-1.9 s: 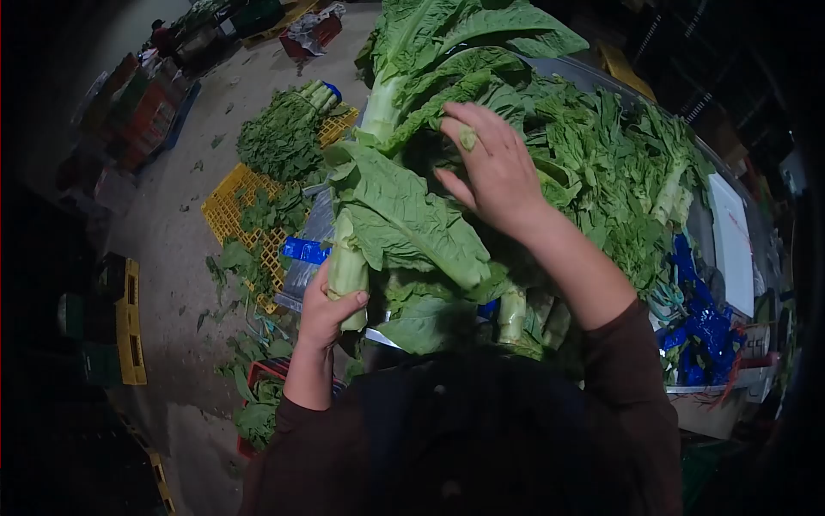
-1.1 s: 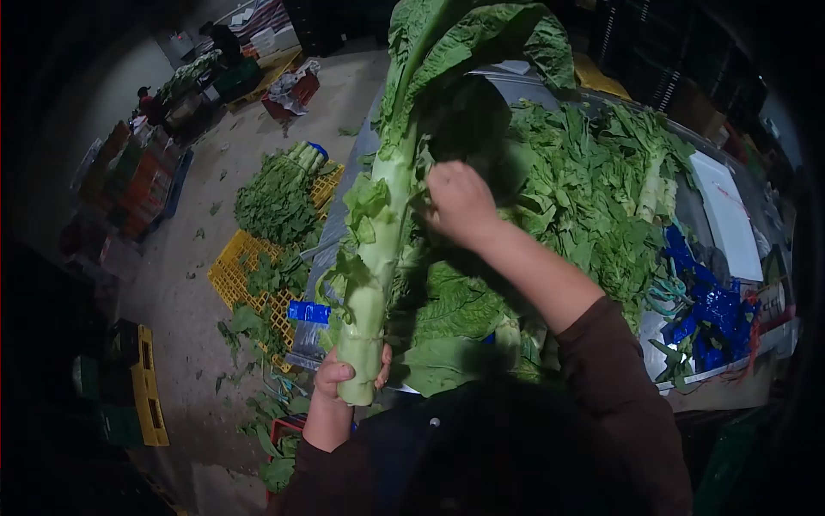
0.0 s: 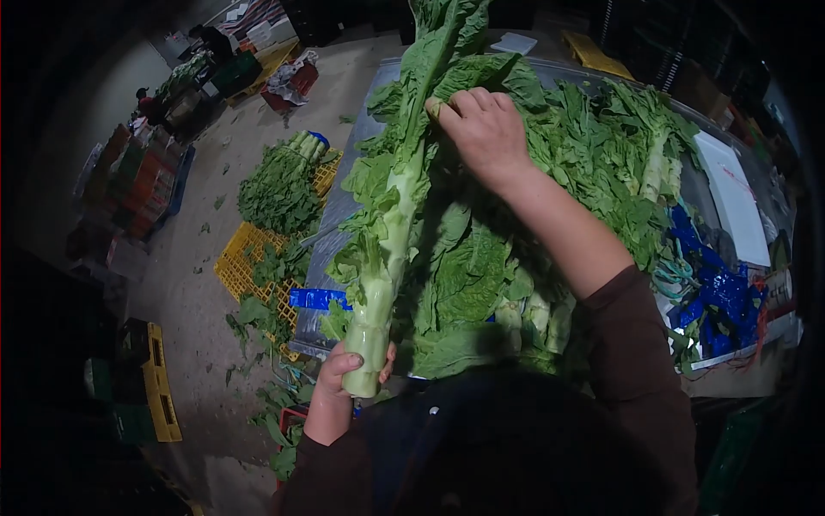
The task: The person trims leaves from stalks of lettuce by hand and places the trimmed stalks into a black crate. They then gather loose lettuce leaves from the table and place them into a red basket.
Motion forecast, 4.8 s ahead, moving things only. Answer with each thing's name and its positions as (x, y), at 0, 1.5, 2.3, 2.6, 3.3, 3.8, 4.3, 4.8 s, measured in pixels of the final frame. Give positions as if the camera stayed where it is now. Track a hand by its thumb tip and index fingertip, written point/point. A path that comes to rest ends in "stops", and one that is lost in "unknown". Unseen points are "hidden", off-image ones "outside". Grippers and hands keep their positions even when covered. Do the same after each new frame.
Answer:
thick lettuce stalk with ragged leaf stubs: (402, 193) (423, 172) (611, 213) (667, 301) (677, 423) (675, 459) outside outside
long folded lettuce leaf: hidden hidden (737, 179) (725, 268) (632, 422) hidden hidden hidden
left hand: (354, 361)/(389, 331) (363, 385)/(416, 338) (489, 351)/(479, 298) (558, 344)/(568, 305) (670, 433)/(676, 421) (612, 386)/(609, 370) (546, 490)/(574, 477) outside/(568, 511)
right hand: (456, 126)/(446, 115) (433, 261)/(431, 233) (595, 217)/(581, 214) (631, 319)/(639, 300) (641, 445)/(647, 427) (660, 463)/(663, 455) (597, 512)/(595, 507) outside

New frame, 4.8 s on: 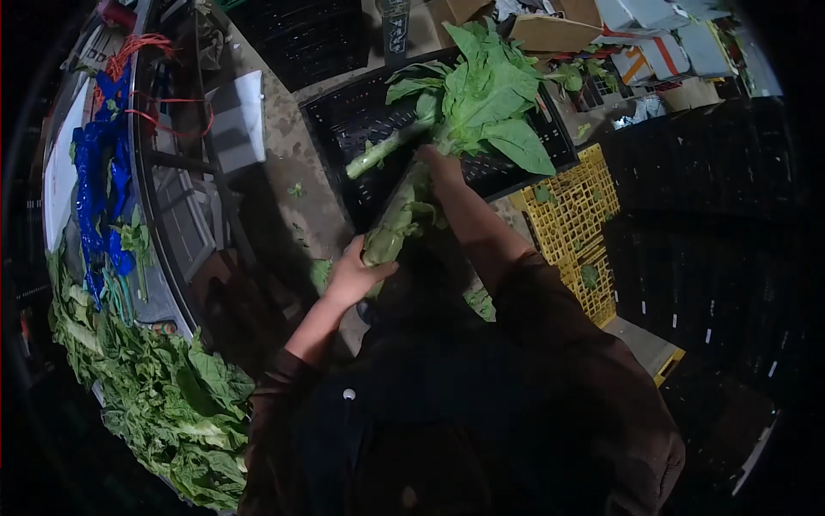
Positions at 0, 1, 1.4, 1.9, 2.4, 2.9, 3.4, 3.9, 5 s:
thick lettuce stalk with ragged leaf stubs: (434, 152) (437, 131) (436, 133) (432, 132) (428, 142) (439, 138) (512, 53) (393, 113) (391, 126)
left hand: (392, 265)/(377, 238) (390, 226)/(377, 210) (389, 231)/(374, 215) (389, 234)/(373, 217) (396, 224)/(383, 209) (392, 254)/(368, 232) (385, 188)/(346, 164) (355, 217)/(329, 198) (352, 214)/(331, 194)
right hand: (423, 144)/(423, 148) (489, 108)/(482, 98) (491, 111)/(485, 99) (488, 110)/(493, 97) (451, 136)/(455, 127) (452, 110)/(441, 122) (494, 19)/(498, 19) (424, 131)/(416, 92) (373, 146)/(371, 121)

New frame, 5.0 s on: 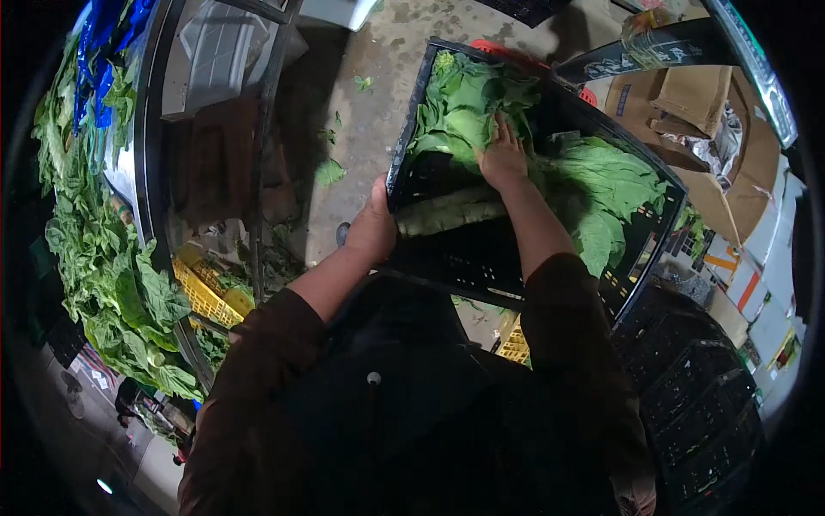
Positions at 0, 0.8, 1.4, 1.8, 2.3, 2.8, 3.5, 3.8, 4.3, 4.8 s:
lettuce leaf with narrow stem: hidden hidden (164, 320) (218, 441) (260, 463) hidden hidden hidden hidden hidden
handful of loose lettuce leaves: hidden hidden hidden hidden hidden hidden (96, 348) (86, 309) (87, 304) (85, 364)
left hand: (390, 213)/(384, 175) (393, 222)/(387, 175) (210, 364)/(195, 334) (239, 455)/(235, 448) (271, 467)/(271, 464) (185, 419)/(173, 418) (151, 354)/(140, 351) (144, 378)/(127, 375) (145, 359)/(134, 363) (158, 373)/(148, 385)
right hand: (473, 145)/(494, 115) (465, 153)/(482, 125) (192, 342)/(189, 303) (173, 389)/(167, 377) (165, 393)/(162, 382) (137, 348)/(125, 332) (122, 359)/(114, 365) (95, 316)/(84, 314) (89, 307)/(74, 298) (75, 369)/(61, 360)

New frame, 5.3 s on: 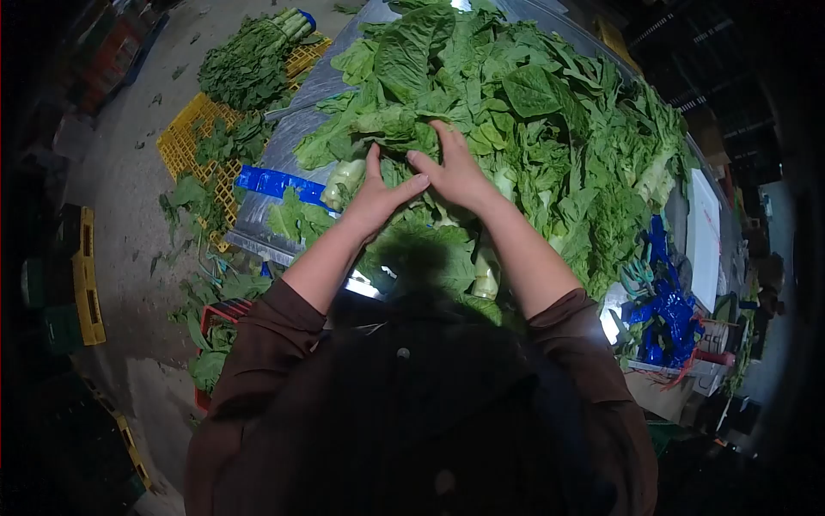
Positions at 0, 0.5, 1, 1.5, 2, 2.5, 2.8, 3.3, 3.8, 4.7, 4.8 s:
long leafy lettuce stalk with brown mark: (355, 161) (355, 161) (355, 161) (355, 161) (355, 161) (355, 161) (355, 161) (355, 161) (384, 122) (499, 109) (509, 99)
large bunch of loose lettuce leaves: (397, 126) (412, 127) (413, 144) (176, 288) (186, 399) (225, 317) stops
broad lettuce leaf: hidden hidden hidden (431, 274) (429, 262) (306, 308) (209, 314) hidden hidden hidden hidden
left hand: (425, 179)/(381, 143) (442, 166)/(393, 129) (390, 78)/(401, 78) (144, 298)/(149, 290) (196, 407)/(202, 422) (304, 356)/(282, 279) (198, 339)/(175, 322) (405, 271)/(403, 222) (362, 182)/(341, 156) (444, 245)/(434, 203) (447, 244)/(429, 206)
right hand: (415, 157)/(437, 120) (454, 118)/(432, 121) (477, 180)/(488, 154) (420, 261)/(408, 233) (423, 254)/(410, 232) (349, 304)/(313, 278) (391, 272)/(382, 225) (497, 265)/(509, 244) (497, 275)/(510, 252) (529, 90)/(485, 89) (549, 90)/(497, 79)

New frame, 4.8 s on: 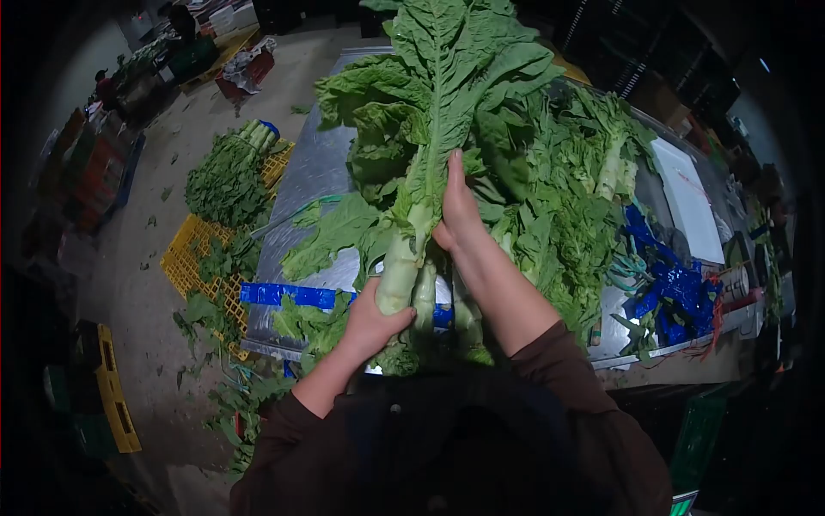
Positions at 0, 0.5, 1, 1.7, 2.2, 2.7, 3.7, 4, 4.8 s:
long leafy lettuce stalk with brown mark: (427, 174) (427, 175) (385, 176) (422, 180) (417, 195) (412, 169) (414, 136) (393, 141) (384, 156)
bunch of large lettuce leaves: hidden (484, 144) (433, 164) (352, 162) (262, 210) (306, 232) stops
left hand: (414, 312)/(394, 285) (412, 299)/(390, 273) (397, 276)/(380, 257) (397, 300)/(372, 272) (405, 301)/(394, 280) (394, 302)/(387, 277) (401, 309)/(390, 279) (370, 314)/(397, 291) (342, 325)/(381, 304)
right hand: (457, 152)/(414, 160) (448, 161)/(417, 156) (437, 174)/(436, 202) (383, 240)/(386, 219) (298, 256)/(311, 231) (418, 148)/(431, 159) (441, 124)/(411, 125) (417, 155)/(406, 155) (435, 116)/(426, 116)

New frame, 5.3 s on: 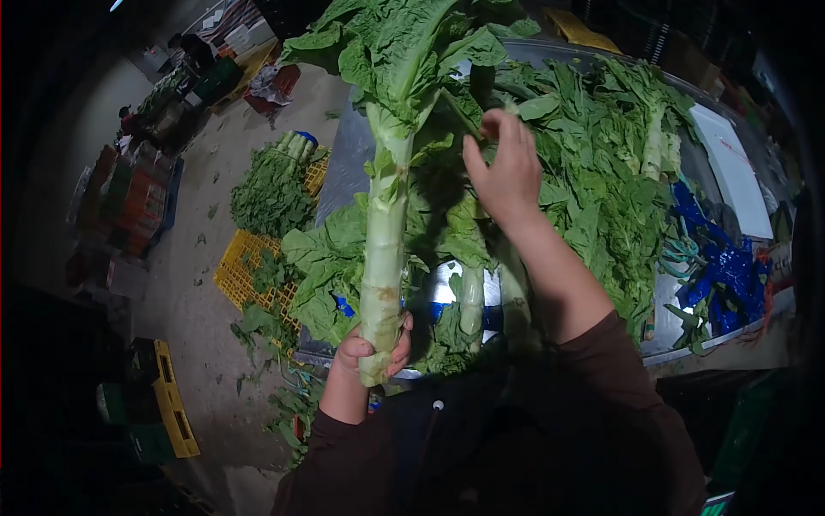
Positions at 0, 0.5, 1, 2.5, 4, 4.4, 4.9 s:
long leafy lettuce stalk with brown mark: (391, 168) (385, 168) (402, 156) (431, 164) (621, 446) outside outside
left hand: (362, 351)/(408, 324) (354, 345)/(406, 319) (380, 342)/(412, 313) (409, 339)/(380, 309) (510, 355)/(546, 360) (576, 468)/(604, 463) (603, 487)/(625, 488)
right hand: (469, 143)/(485, 117) (428, 206)/(439, 179) (432, 254)/(428, 238) (443, 142)/(454, 150) (600, 432)/(611, 403) outside/(630, 508) outside

